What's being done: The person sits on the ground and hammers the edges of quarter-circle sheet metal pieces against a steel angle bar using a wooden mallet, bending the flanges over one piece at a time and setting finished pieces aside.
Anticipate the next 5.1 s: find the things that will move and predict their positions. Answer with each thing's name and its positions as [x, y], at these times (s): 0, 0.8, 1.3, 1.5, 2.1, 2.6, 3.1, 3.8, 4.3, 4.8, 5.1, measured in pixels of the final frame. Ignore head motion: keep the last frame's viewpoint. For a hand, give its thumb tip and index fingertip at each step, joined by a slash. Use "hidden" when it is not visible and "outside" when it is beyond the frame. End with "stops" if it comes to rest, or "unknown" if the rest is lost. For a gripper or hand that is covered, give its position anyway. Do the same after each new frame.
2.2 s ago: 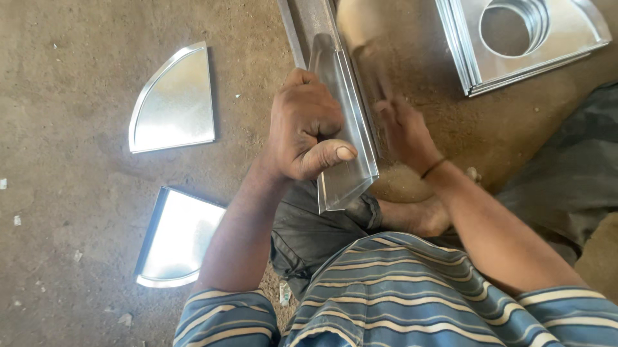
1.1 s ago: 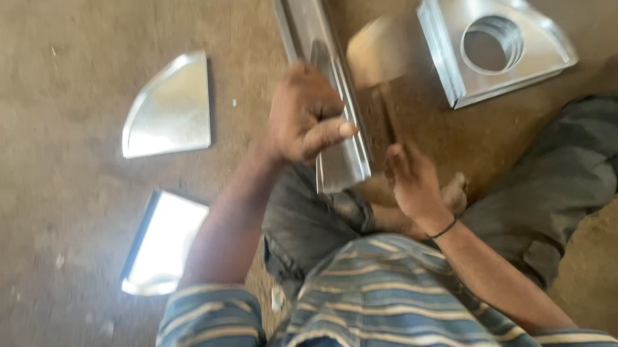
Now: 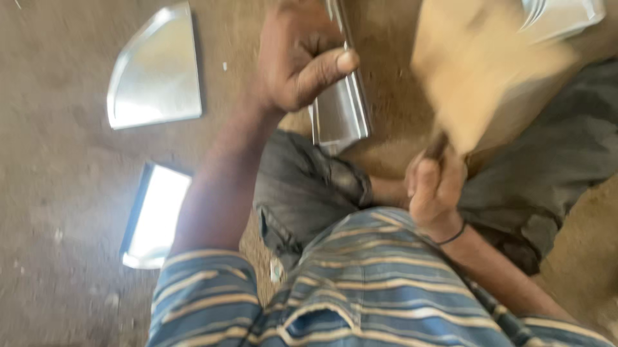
wooden mallet: [483, 77] [378, 59] [397, 35] outside outside [427, 6] outside [430, 34] [461, 44] [377, 2] [404, 15]
quarter-circle sheet metal piece: [336, 92] [349, 80] [354, 79] [363, 68] [374, 62] [361, 65] [363, 52] [364, 54] [371, 52] [339, 42] [338, 18]
left hand: [348, 63]/[323, 67] [353, 102]/[328, 93] [360, 100]/[331, 95] [364, 97]/[327, 92] [380, 87]/[331, 82] [339, 98]/[303, 96] [327, 95]/[296, 101] [326, 91]/[296, 98] [334, 83]/[298, 93] [331, 97]/[316, 84] [343, 64]/[313, 64]
right hand: [412, 153]/[408, 162] [401, 136]/[405, 142] [391, 100]/[391, 115] [387, 87]/[388, 102] [388, 59]/[392, 76] [422, 73]/[416, 90] [398, 64]/[401, 76] [405, 101]/[413, 102] [404, 115]/[414, 118] [381, 97]/[384, 101] [368, 93]/[368, 91]

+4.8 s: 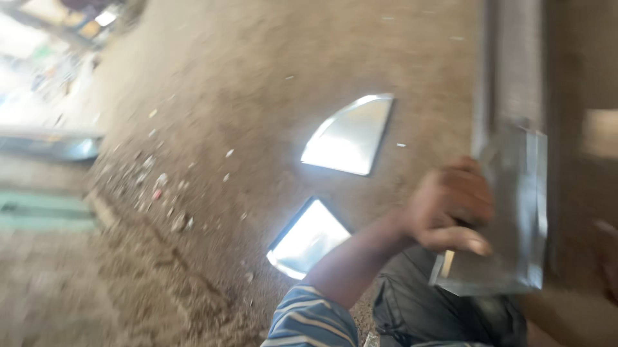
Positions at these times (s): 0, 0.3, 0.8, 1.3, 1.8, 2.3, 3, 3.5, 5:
wooden mallet: [604, 137] outside outside outside outside [615, 267] outside outside [617, 276]
quarter-circle sheet metal piece: [507, 210] [509, 198] [524, 197] [532, 216] [536, 211] [522, 208] [513, 218] [467, 204] [470, 232]
left hand: [478, 255]/[473, 228] [497, 240]/[475, 215] [469, 228]/[449, 209] [490, 241]/[461, 216] [488, 231]/[458, 208] [481, 224]/[454, 206] [480, 231]/[448, 205] [389, 215]/[398, 169] [411, 218]/[430, 198]
right hand: [574, 237]/[579, 242] [557, 225]/[558, 221] outside outside outside [578, 315]/[607, 326] [587, 324]/[604, 336] [577, 319]/[587, 331] [531, 313]/[522, 331]

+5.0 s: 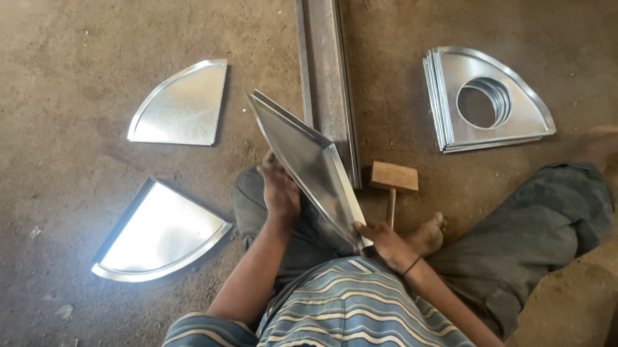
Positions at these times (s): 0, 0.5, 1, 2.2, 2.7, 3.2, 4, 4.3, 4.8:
wooden mallet: [394, 184] [394, 184] [394, 184] [487, 168] [384, 159] [447, 144] [377, 140] [381, 116] [367, 75]
quarter-circle sheet metal piece: [311, 172] [322, 162] [325, 173] [320, 171] [315, 177] [316, 173] [322, 171] [327, 146] [311, 96]
left hand: [262, 167]/[276, 147] [309, 92]/[319, 88] [325, 102]/[333, 118] [312, 107]/[329, 128] [303, 107]/[325, 132] [301, 102]/[325, 130] [325, 114]/[327, 127] [339, 89]/[333, 93] [308, 145]/[314, 128]
right hand: [358, 224]/[354, 240] [357, 223]/[361, 234] [358, 227]/[356, 231] [422, 198]/[403, 204] [399, 206]/[395, 217] [427, 194]/[411, 207] [384, 186]/[381, 203] [355, 175]/[364, 174] [347, 137]/[356, 137]

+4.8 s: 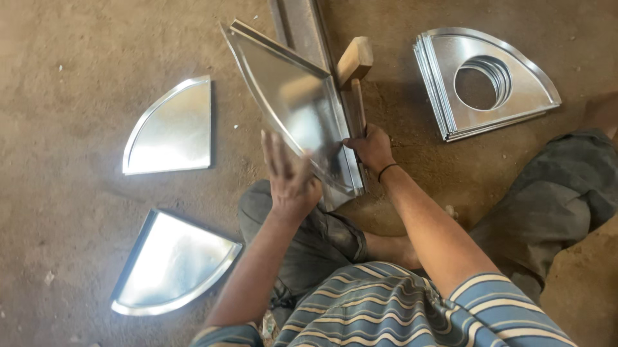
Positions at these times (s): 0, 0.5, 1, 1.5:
wooden mallet: [355, 75] [362, 99] [363, 102] [546, 179]
quarter-circle sheet metal piece: [301, 106] [308, 104] [312, 103] [319, 115]
left hand: [307, 165]/[311, 149] [334, 167]/[328, 173] [346, 179]/[335, 180] [349, 181]/[340, 180]
right hand: [345, 142]/[353, 141] [359, 169]/[366, 165] [362, 170]/[368, 168] [477, 257]/[464, 251]

